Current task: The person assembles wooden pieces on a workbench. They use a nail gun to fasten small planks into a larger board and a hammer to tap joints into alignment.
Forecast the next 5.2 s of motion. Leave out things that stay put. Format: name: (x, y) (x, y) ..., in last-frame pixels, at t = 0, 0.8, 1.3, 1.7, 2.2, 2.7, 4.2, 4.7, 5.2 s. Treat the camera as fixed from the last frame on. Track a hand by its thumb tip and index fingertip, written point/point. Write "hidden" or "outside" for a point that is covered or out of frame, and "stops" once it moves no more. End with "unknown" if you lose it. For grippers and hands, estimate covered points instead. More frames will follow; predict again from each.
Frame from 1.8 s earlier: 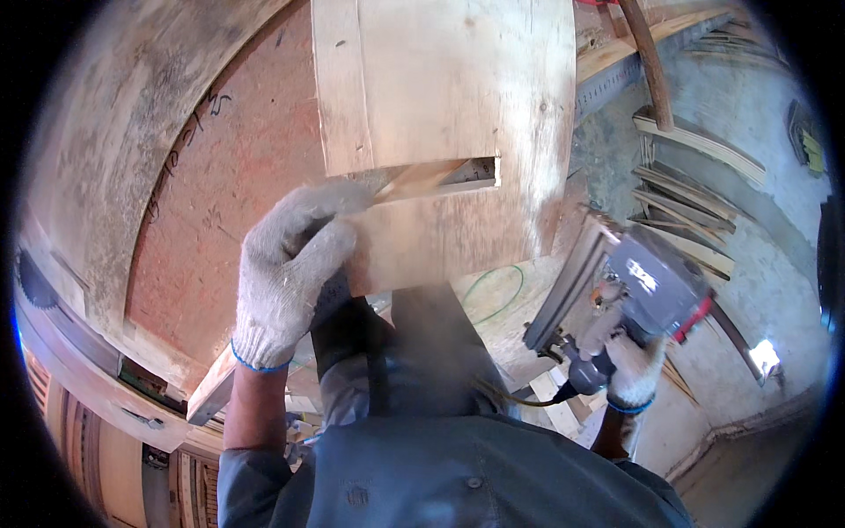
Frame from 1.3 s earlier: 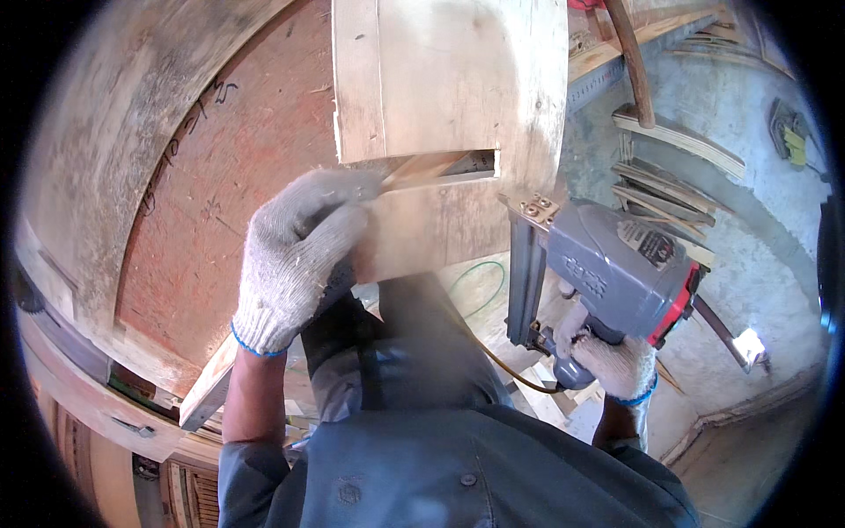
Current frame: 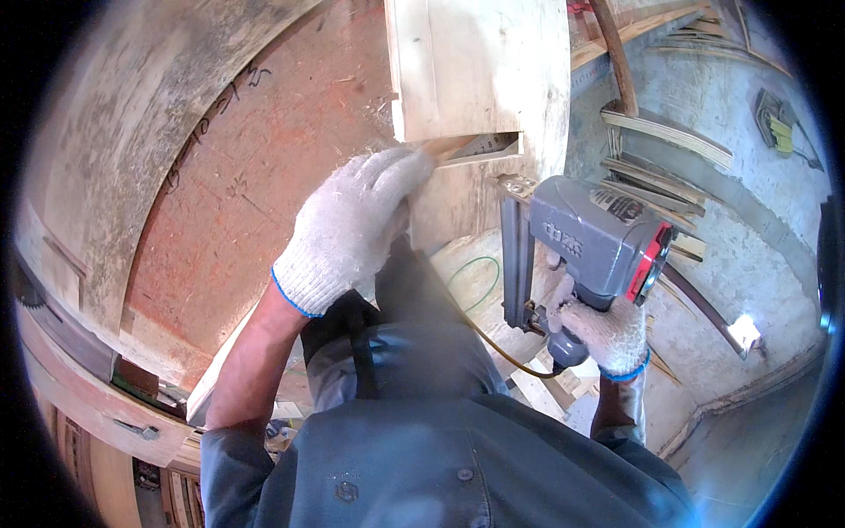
grey pneumatic nail gun: (585, 248) (544, 250) (522, 237) (572, 253) (567, 212) (570, 226) (563, 241) stops
curved slotted plywood board: (482, 92) (478, 84) (478, 84) (514, 91) outside hidden hidden hidden hidden
small wooden plank: hidden hidden hidden hidden hidden hidden hidden (157, 16) (153, 46)
left hand: (398, 206)/(421, 162) (332, 202)/(338, 162) (395, 236)/(367, 172) (413, 216)/(380, 157) (413, 181)/(386, 120) unknown
right hand: (547, 316)/(560, 276) (524, 308)/(524, 293) (503, 293)/(503, 267) (552, 292)/(552, 262) (553, 243)/(555, 216) (552, 246)/(560, 226) (538, 263)/(551, 239) (546, 261)/(557, 244) (535, 262)/(545, 243)

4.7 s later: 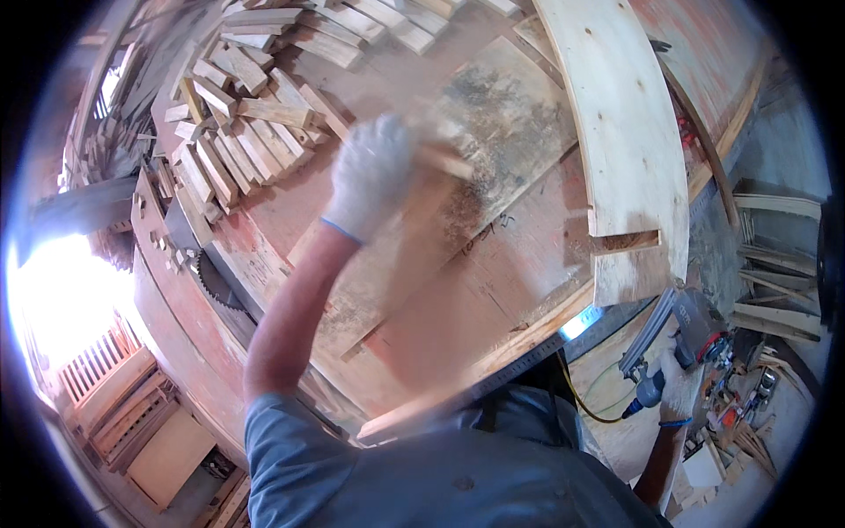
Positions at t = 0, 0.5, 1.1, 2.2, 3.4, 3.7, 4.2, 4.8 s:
grey pneumatic nail gun: (684, 334) (685, 332) (685, 327) (709, 316) (704, 321) (701, 322) (702, 323) (705, 329)
small wooden plank: (425, 154) (420, 174) (480, 229) (558, 292) (597, 301) (585, 298) (560, 298) (550, 292)
left hand: (402, 165)/(402, 136) (377, 185)/(389, 144) (416, 222)/(415, 200) (513, 310)/(518, 278) (552, 301)/(560, 271) (531, 303)/(543, 267) (539, 293)/(548, 253) (530, 292)/(540, 251)
right hand: (671, 351)/(680, 338) (664, 352)/(672, 338) (664, 347)/(669, 341) (698, 337)/(696, 321) (700, 336)/(687, 314) (695, 339)/(684, 316) (697, 343)/(685, 316) (694, 352)/(685, 324)

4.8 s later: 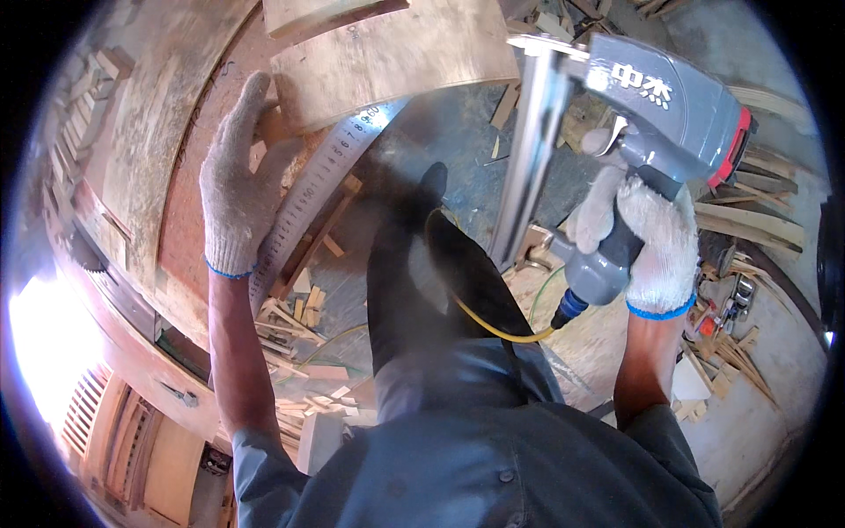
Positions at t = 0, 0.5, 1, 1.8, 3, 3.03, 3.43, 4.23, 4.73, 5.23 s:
grey pneumatic nail gun: (634, 135) (590, 137) (569, 139) (562, 135) (596, 144) (598, 143) (571, 119) (532, 107) (528, 113) (526, 113)
curved slotted plywood board: (389, 33) (377, 44) (371, 47) (353, 58) (351, 39) (350, 37) (344, 18) (352, 2) outside outside
small wooden plank: (283, 127) (301, 131) (305, 128) (323, 126) (307, 134) (303, 133) hidden hidden hidden hidden
left hand: (287, 145)/(263, 81) (283, 147)/(255, 84) (279, 150)/(248, 85) (276, 150)/(240, 94) (288, 161)/(283, 122) (287, 160)/(284, 119) (282, 148)/(291, 108) (286, 148)/(297, 98) stops
right hand: (621, 179)/(591, 139) (608, 163)/(567, 148) (588, 151)/(542, 147) (594, 155)/(535, 148) (614, 170)/(567, 144) (617, 173)/(568, 144) (588, 183)/(546, 136) (537, 185)/(514, 134) (524, 190)/(511, 140) (522, 189)/(512, 141)

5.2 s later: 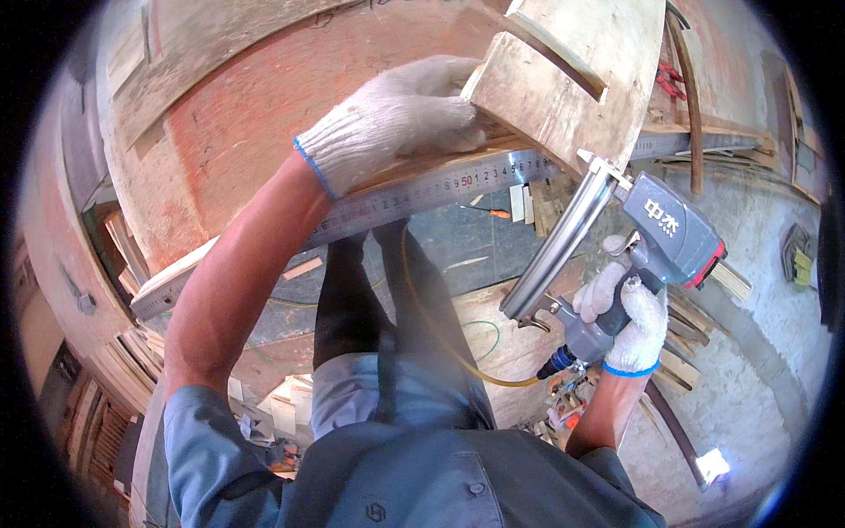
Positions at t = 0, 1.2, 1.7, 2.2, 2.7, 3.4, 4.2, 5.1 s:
grey pneumatic nail gun: (643, 242) (632, 261) (591, 267) (597, 264) (630, 275) (638, 247) (626, 235) (620, 241)
curved slotted plywood board: (581, 66) (564, 94) (556, 103) (552, 104) (549, 109) (564, 96) (578, 66) (606, 91)
left hand: (496, 126)/(493, 85) (483, 90)/(474, 78) (465, 79)/(456, 73) (453, 75)/(448, 68) (458, 73)/(455, 71) (477, 87)/(478, 85) (473, 87)/(471, 88) (513, 147)/(490, 136)
right hand: (632, 282)/(609, 242) (612, 289)/(602, 251) (554, 302)/(560, 269) (562, 296)/(564, 265) (593, 307)/(597, 270) (607, 290)/(612, 260) (605, 280)/(608, 257) (604, 283)/(606, 266)

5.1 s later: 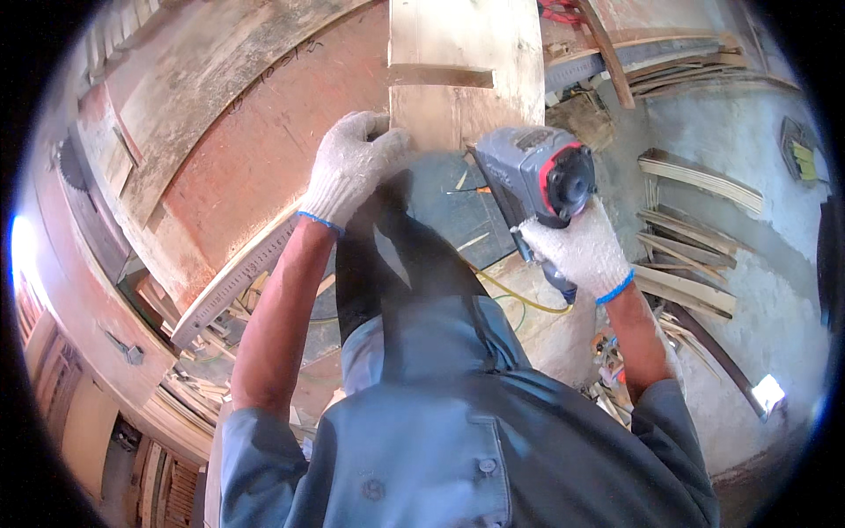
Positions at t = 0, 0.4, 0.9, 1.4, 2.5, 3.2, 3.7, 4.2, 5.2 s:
grey pneumatic nail gun: (531, 182) (516, 179) (510, 181) (493, 192) (566, 243) (609, 132) outside (610, 8) (610, 8)
curved slotted plywood board: (466, 55) (461, 49) (461, 41) (458, 37) (474, 37) (472, 9) (458, 37) (472, 25) (465, 42)
wooden-handled claw hammer: (606, 48) (606, 48) (606, 48) (606, 48) (606, 48) (606, 48) (606, 48) (593, 20) (557, 177)
left hand: (402, 138)/(391, 134) (410, 138)/(401, 141) (397, 130)/(397, 132) (338, 110)/(360, 107) (441, 168)/(443, 109) (386, 106)/(354, 84) (393, 49)/(390, 70) (475, 81)/(460, 39) (421, 31)/(417, 48)
right hand: (524, 225)/(527, 209) (510, 228)/(510, 205) (501, 235)/(509, 226) (482, 247)/(499, 220) (552, 264)/(556, 277) (604, 163)/(603, 170) (593, 5)/outside (567, 14)/(575, 21) (559, 243)/(561, 242)

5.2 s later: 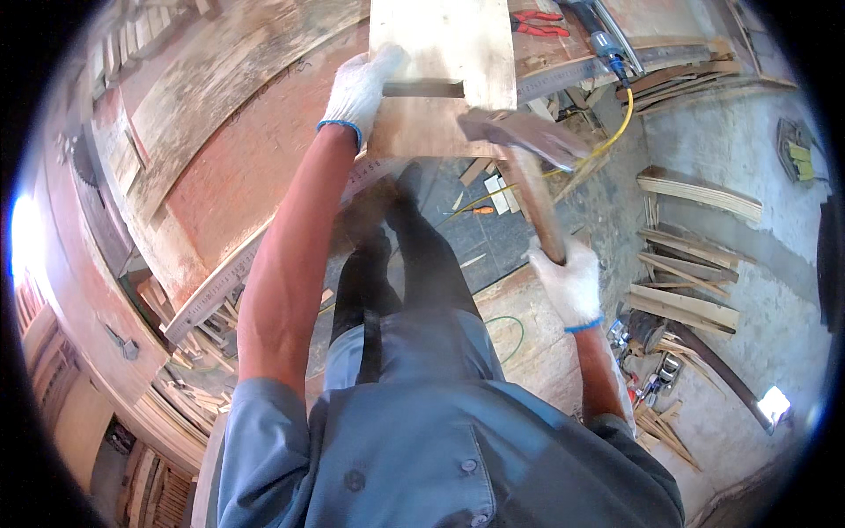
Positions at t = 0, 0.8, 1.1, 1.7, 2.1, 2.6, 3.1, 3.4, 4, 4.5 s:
wooden-handled claw hammer: (532, 185) (496, 191) (523, 170) (538, 128) (548, 89) (556, 29) (532, 179) (488, 211) (462, 187) (559, 77)
left hand: (398, 50)/(398, 67) (402, 51)/(401, 63) (401, 53)/(400, 64) (399, 53)/(401, 71) (395, 58)/(398, 71) (380, 68)/(379, 78) (391, 50)/(390, 66) (395, 46)/(398, 68) stops
right hand: (537, 250)/(540, 251) (510, 240)/(517, 237) (521, 233)/(529, 228) (521, 195)/(530, 190) (540, 138)/(541, 147) (537, 36)/(542, 49) (542, 218)/(544, 211) (527, 233)/(530, 226) (488, 209)/(493, 205) (551, 120)/(560, 130)

